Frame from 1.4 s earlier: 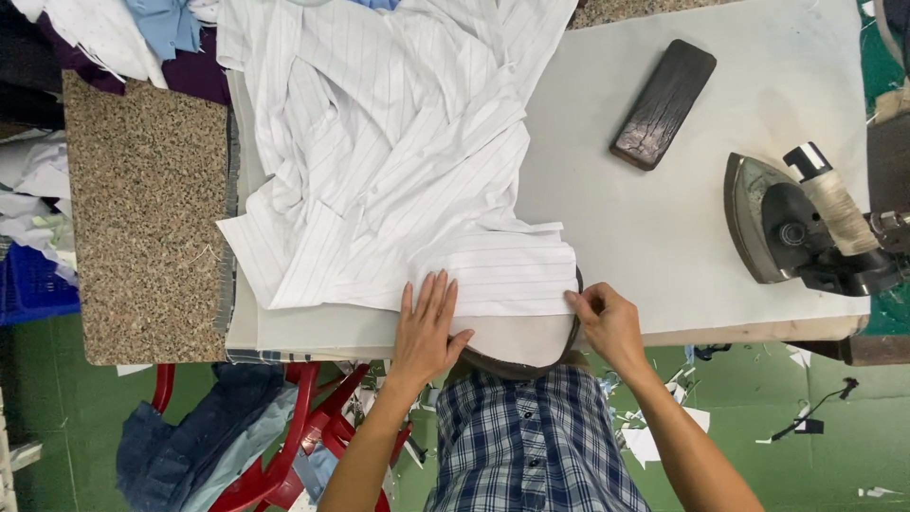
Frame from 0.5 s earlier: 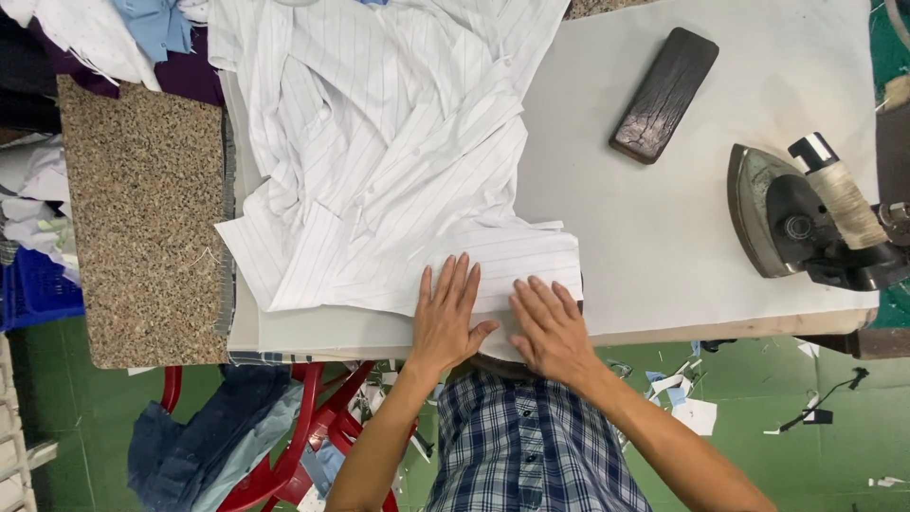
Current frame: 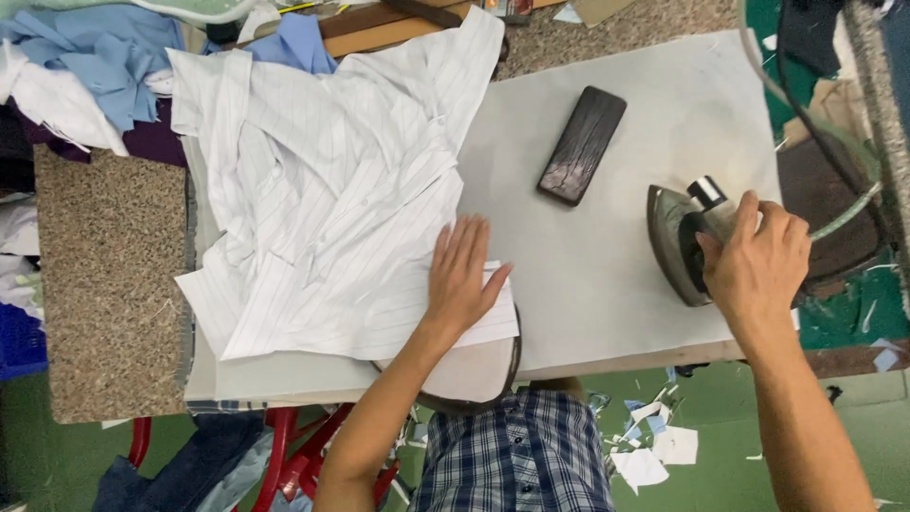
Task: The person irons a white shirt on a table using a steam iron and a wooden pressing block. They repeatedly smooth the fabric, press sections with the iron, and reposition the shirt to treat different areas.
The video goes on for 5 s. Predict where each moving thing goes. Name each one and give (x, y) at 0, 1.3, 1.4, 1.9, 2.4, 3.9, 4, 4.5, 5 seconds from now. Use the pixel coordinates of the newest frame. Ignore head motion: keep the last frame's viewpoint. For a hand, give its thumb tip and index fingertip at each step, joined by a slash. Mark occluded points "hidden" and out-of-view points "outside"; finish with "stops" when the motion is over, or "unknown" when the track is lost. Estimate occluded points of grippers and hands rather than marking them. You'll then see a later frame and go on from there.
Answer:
steam iron: (711, 249) (439, 337) (422, 349) (470, 334) (648, 284) (396, 309) (396, 310) (599, 275) (669, 287)
dark wooden pressing block: (582, 145) (395, 439) (356, 486) (328, 458) (486, 334) (348, 493) (344, 483) (425, 325) (587, 210)
left hand: (509, 263)/(486, 223) (415, 473)/(376, 441) outside/(359, 478) (343, 459)/(298, 449) (515, 354)/(515, 311) (336, 506)/(342, 469) (328, 492)/(339, 458) (460, 324)/(435, 294) (539, 261)/(534, 227)
right hand: (703, 238)/(754, 195) (409, 355)/(424, 317) (387, 373)/(408, 332) (448, 365)/(466, 338) (626, 288)/(644, 260) (390, 335)/(394, 303) (385, 336)/(389, 306) (578, 292)/(582, 258) (646, 292)/(661, 258)

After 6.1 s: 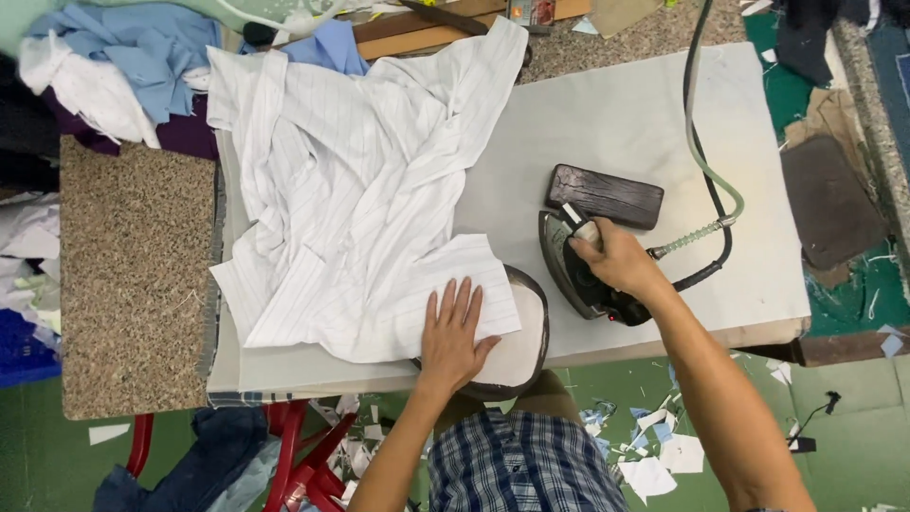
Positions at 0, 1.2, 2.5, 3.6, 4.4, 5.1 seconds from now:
white pinstriped shirt: (355, 199) (355, 199) (355, 199) (361, 206) (369, 195) (231, 206)
steam iron: (594, 267) (472, 301) (679, 239) (683, 215) stops
dark wooden pressing block: (606, 196) (606, 196) (435, 274) (601, 146) stops
oval pressing pad with dark rim: (486, 334) (486, 334) (486, 334) (485, 332) (530, 289) (529, 290)
left hand: (502, 333)/(481, 287) (443, 325)/(428, 271) (454, 307)/(432, 266) (323, 360)/(286, 307) (245, 310)/(184, 284) outside
right hand: (572, 245)/(590, 222) (449, 267)/(475, 279) (658, 222)/(686, 209) (536, 344)/(549, 339) (485, 332)/(539, 282) (617, 46)/(604, 46)

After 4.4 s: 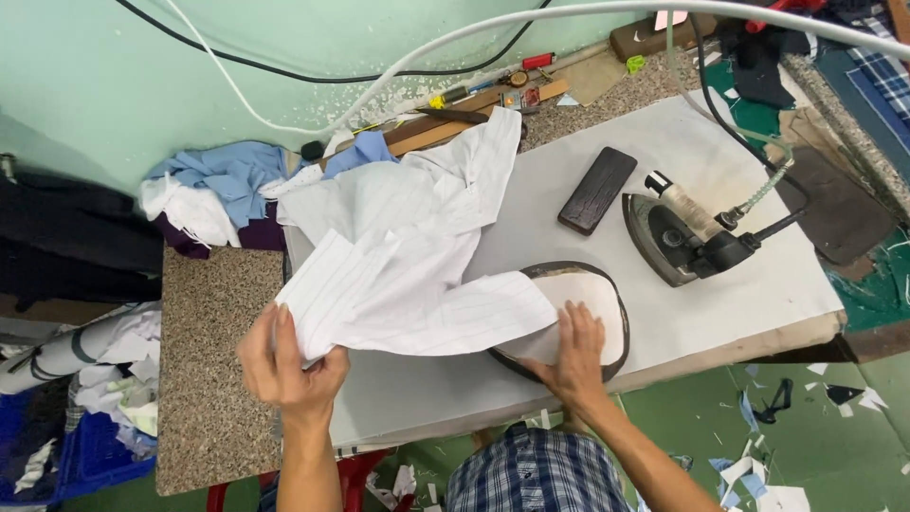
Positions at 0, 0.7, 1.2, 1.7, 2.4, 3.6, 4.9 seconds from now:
white pinstriped shirt: (405, 249) (308, 262) (331, 367) (428, 342) (418, 327) (412, 320) (412, 320)
steam iron: (682, 235) (682, 235) (682, 235) (682, 235) (682, 235) (682, 235) (679, 300)
dark wooden pressing block: (597, 189) (597, 189) (597, 189) (597, 189) (597, 189) (597, 189) (404, 405)
left hand: (322, 334)/(282, 312) (31, 274)/(30, 247) unknown
right hand: (521, 363)/(560, 307) (557, 107)/(550, 109) (523, 424)/(513, 421) (615, 388)/(608, 390) (613, 381)/(608, 395) (670, 294)/(672, 290) (655, 278)/(679, 256)

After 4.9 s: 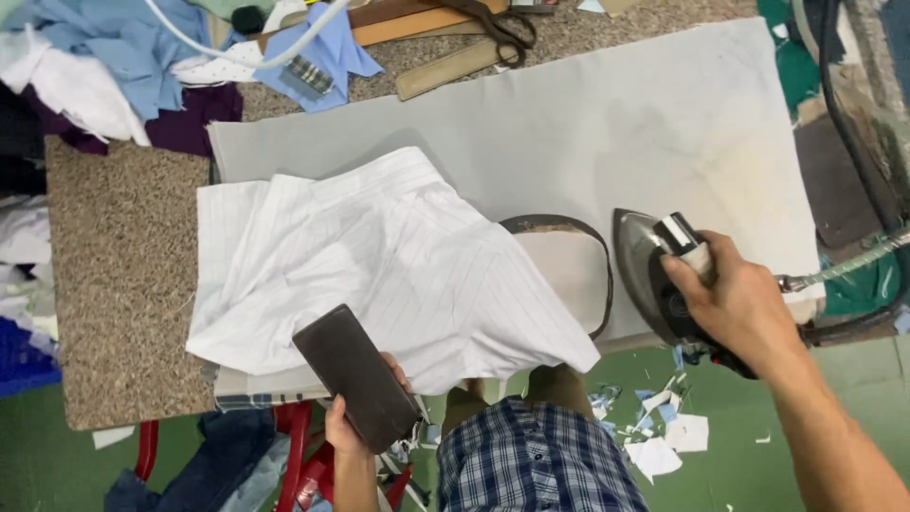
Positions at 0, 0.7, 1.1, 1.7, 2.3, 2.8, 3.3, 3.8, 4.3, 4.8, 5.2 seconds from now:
steam iron: (682, 289) (572, 299) (636, 265) (670, 195) (673, 196) (675, 196) (620, 207) (542, 270) (568, 233) (620, 219) (743, 247)
dark wooden pressing block: (355, 378) (365, 346) (409, 322) (629, 356) (474, 288) (529, 289) (554, 363) (570, 372) (565, 373) (530, 335) (605, 203)
left hand: (344, 397)/(384, 360) (350, 365)/(391, 331) (414, 338)/(404, 310) (645, 382)/(653, 336) (497, 302)/(478, 270) (563, 293)/(535, 266) (589, 369)/(563, 337) (601, 377)/(573, 348) (596, 376)/(571, 351) (561, 343)/(538, 323) (637, 211)/(624, 179)
right hand: (669, 266)/(696, 240) (550, 279)/(585, 278) (617, 241)/(642, 231) (694, 235)/(703, 177) (701, 229)/(709, 189) (712, 220)/(706, 176) (600, 239)/(582, 211) (533, 324)/(530, 284) (552, 279)/(563, 240) (605, 248)/(610, 227) (723, 254)/(726, 233)

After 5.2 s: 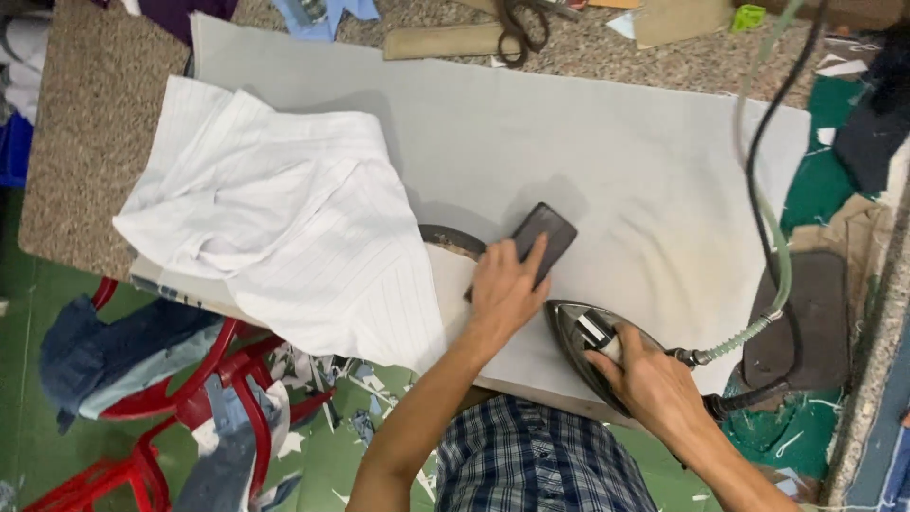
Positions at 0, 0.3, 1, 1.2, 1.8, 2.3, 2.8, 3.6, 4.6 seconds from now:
white pinstriped shirt: (291, 213) (291, 213) (281, 237) (285, 230) (335, 204) (334, 196) stops
steam iron: (619, 356) (608, 339) (602, 335) (602, 335) (602, 335) (602, 335) (602, 335) (607, 332) (503, 290)
dark wooden pressing block: (526, 252) (588, 239) (600, 214) (600, 214) (600, 214) (600, 214) (600, 214) (600, 214) (397, 353)
left hand: (545, 275)/(541, 238) (541, 252)/(553, 231) (386, 195)/(391, 191) (388, 154)/(386, 154) (353, 324)/(355, 348) (334, 280)/(334, 277) (363, 331)/(356, 330) (542, 239)/(567, 209) (420, 377)/(409, 339)
right hand: (589, 355)/(613, 334) (585, 326)/(621, 311) (443, 380)/(460, 390) (450, 371)/(459, 394) (491, 330)/(490, 346) (492, 330)/(495, 347) (485, 341)/(502, 334) (615, 333)/(619, 305) (476, 291)/(504, 261)

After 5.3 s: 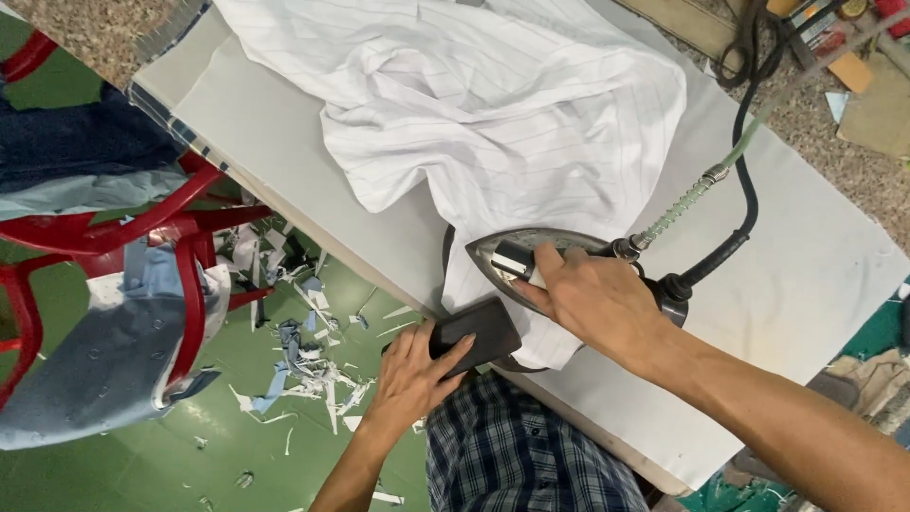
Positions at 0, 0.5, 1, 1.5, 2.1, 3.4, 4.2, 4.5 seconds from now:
white pinstriped shirt: (483, 114) (483, 114) (483, 114) (472, 141) (482, 123) (469, 97) stops
steam iron: (569, 277) (715, 387) (704, 409) (724, 415) (724, 415) (682, 452) (530, 318) (519, 315)
dark wooden pressing block: (458, 341) (476, 312) (738, 323) (763, 301) (763, 301) (709, 287) (258, 325) (314, 327)
left hand: (460, 371)/(471, 335) (472, 338)/(484, 304) (691, 321)/(717, 313) (407, 219)/(415, 222) (483, 178)/(458, 187) (682, 313)/(732, 294) (230, 336)/(280, 297) (287, 315)/(331, 281)
right hand: (517, 286)/(552, 258) (702, 378)/(730, 356) (691, 395)/(722, 391) (653, 375)/(700, 367) (643, 258)/(671, 248) (670, 428)/(683, 411) (495, 298)/(536, 287) (483, 296)/(517, 277)

